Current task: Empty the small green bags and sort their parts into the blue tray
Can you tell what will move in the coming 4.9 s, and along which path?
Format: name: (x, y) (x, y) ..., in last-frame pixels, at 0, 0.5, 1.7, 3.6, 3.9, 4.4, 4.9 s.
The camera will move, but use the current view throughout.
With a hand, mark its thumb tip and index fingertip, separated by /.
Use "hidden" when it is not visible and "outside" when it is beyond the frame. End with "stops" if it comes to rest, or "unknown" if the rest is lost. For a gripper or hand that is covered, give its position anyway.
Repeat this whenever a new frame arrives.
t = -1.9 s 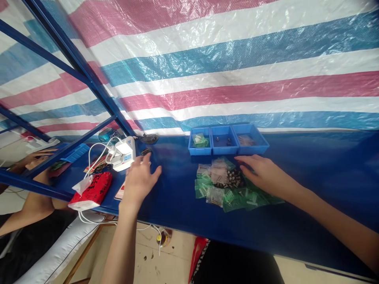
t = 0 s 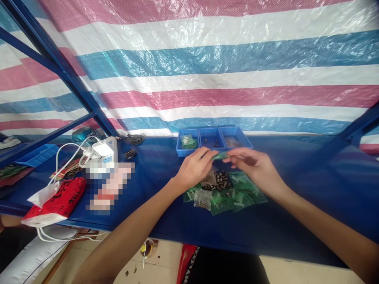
small green bag: (220, 156) (222, 159) (224, 158) (186, 143) stops
left hand: (211, 160)/(218, 153) (215, 158)/(216, 145) (225, 169)/(221, 158) (179, 142)/(184, 139) (183, 137)/(188, 131) (216, 167)/(215, 166) (214, 166)/(216, 165)
right hand: (229, 159)/(226, 156) (224, 165)/(226, 169) (226, 161)/(231, 169) (191, 142)/(189, 145) (205, 156)/(202, 160) (225, 171)/(222, 171) (225, 171)/(225, 175)

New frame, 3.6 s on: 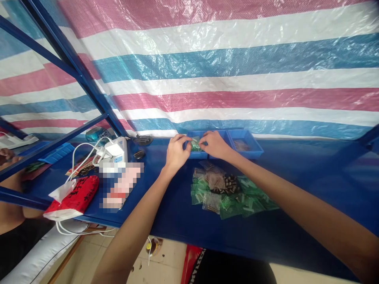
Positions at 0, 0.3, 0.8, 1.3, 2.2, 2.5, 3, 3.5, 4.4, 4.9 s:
small dark metal part: hidden hidden hidden hidden hidden hidden (232, 173) (232, 172) (237, 167) (236, 166)
left hand: (188, 144)/(192, 141) (193, 140)/(198, 134) (225, 170)/(224, 168) (223, 168)/(225, 168) (224, 170)/(225, 167) (226, 170)/(227, 169) (230, 174)/(230, 170) (231, 173)/(228, 172) (233, 171)/(235, 167) (234, 170)/(236, 165)
right hand: (200, 144)/(198, 147) (215, 158)/(211, 162) (234, 174)/(231, 174) (234, 175)/(234, 178) (238, 170)/(235, 169) (237, 170)/(236, 171) (234, 171)/(238, 177) (236, 171)/(234, 173) (239, 169)/(238, 168) (238, 170)/(236, 163)

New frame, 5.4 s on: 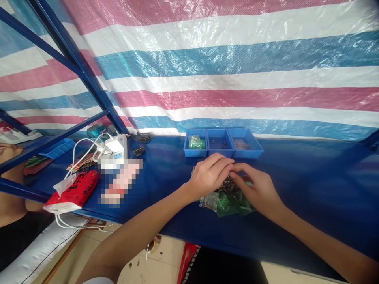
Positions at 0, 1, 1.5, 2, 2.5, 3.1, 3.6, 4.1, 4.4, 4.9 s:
small dark metal part: (232, 168) (235, 164) (234, 166) (234, 166) (232, 167) (233, 167) (233, 168) (232, 168) (235, 157) (224, 148)
left hand: (230, 167)/(233, 162) (233, 169)/(234, 162) (235, 171)/(234, 163) (234, 170)/(234, 167) (233, 167)/(232, 165) (232, 167)/(233, 167) (232, 166)/(233, 168) (232, 167)/(232, 171) (228, 165)/(224, 170) (223, 165)/(222, 167)
right hand: (232, 173)/(227, 172) (237, 164)/(237, 170) (234, 166)/(231, 173) (235, 165)/(230, 170) (233, 168)/(230, 170) (233, 170)/(234, 162) (232, 169)/(233, 166) (232, 168)/(232, 169) (235, 159)/(237, 159) (227, 150)/(225, 150)

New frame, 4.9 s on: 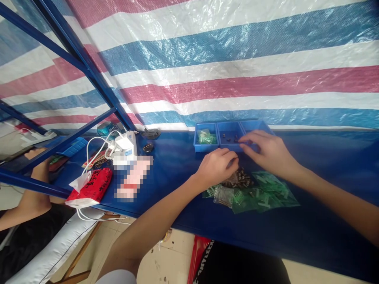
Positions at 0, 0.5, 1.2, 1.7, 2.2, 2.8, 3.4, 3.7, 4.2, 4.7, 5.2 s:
left hand: (237, 160)/(236, 162) (235, 160)/(238, 158) (170, 153)/(167, 143) (145, 171)/(137, 161) (141, 187)/(124, 170) (138, 188)/(123, 174) (139, 188)/(123, 177) stops
right hand: (242, 144)/(239, 145) (244, 172)/(241, 170) stops

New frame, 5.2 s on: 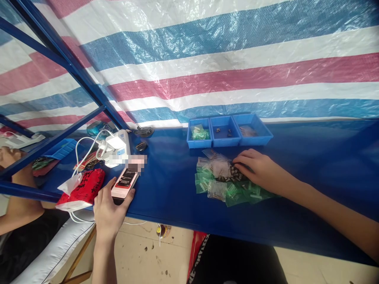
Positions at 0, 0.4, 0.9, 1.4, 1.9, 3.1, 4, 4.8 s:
left hand: (132, 188)/(115, 178) (132, 188)/(115, 178) (131, 188)/(116, 178) (132, 188)/(117, 178) (132, 187)/(118, 174) (131, 186)/(118, 175) (133, 185)/(114, 170) (138, 175)/(129, 163)

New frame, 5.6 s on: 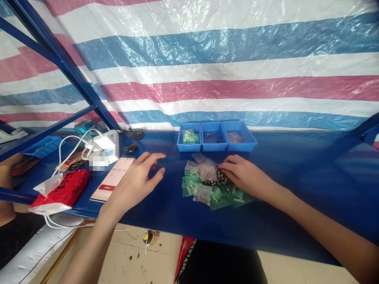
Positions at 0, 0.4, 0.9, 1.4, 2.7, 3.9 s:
left hand: (163, 168)/(165, 157) (210, 154)/(215, 153) (217, 164)/(216, 160) (216, 161)/(216, 160) (216, 161)/(217, 154) (219, 159)/(221, 160)
right hand: (223, 170)/(218, 170) (225, 163)/(222, 167) (230, 158)/(226, 159) (227, 156)/(221, 157) (226, 159)/(222, 159) (222, 162)/(223, 163)

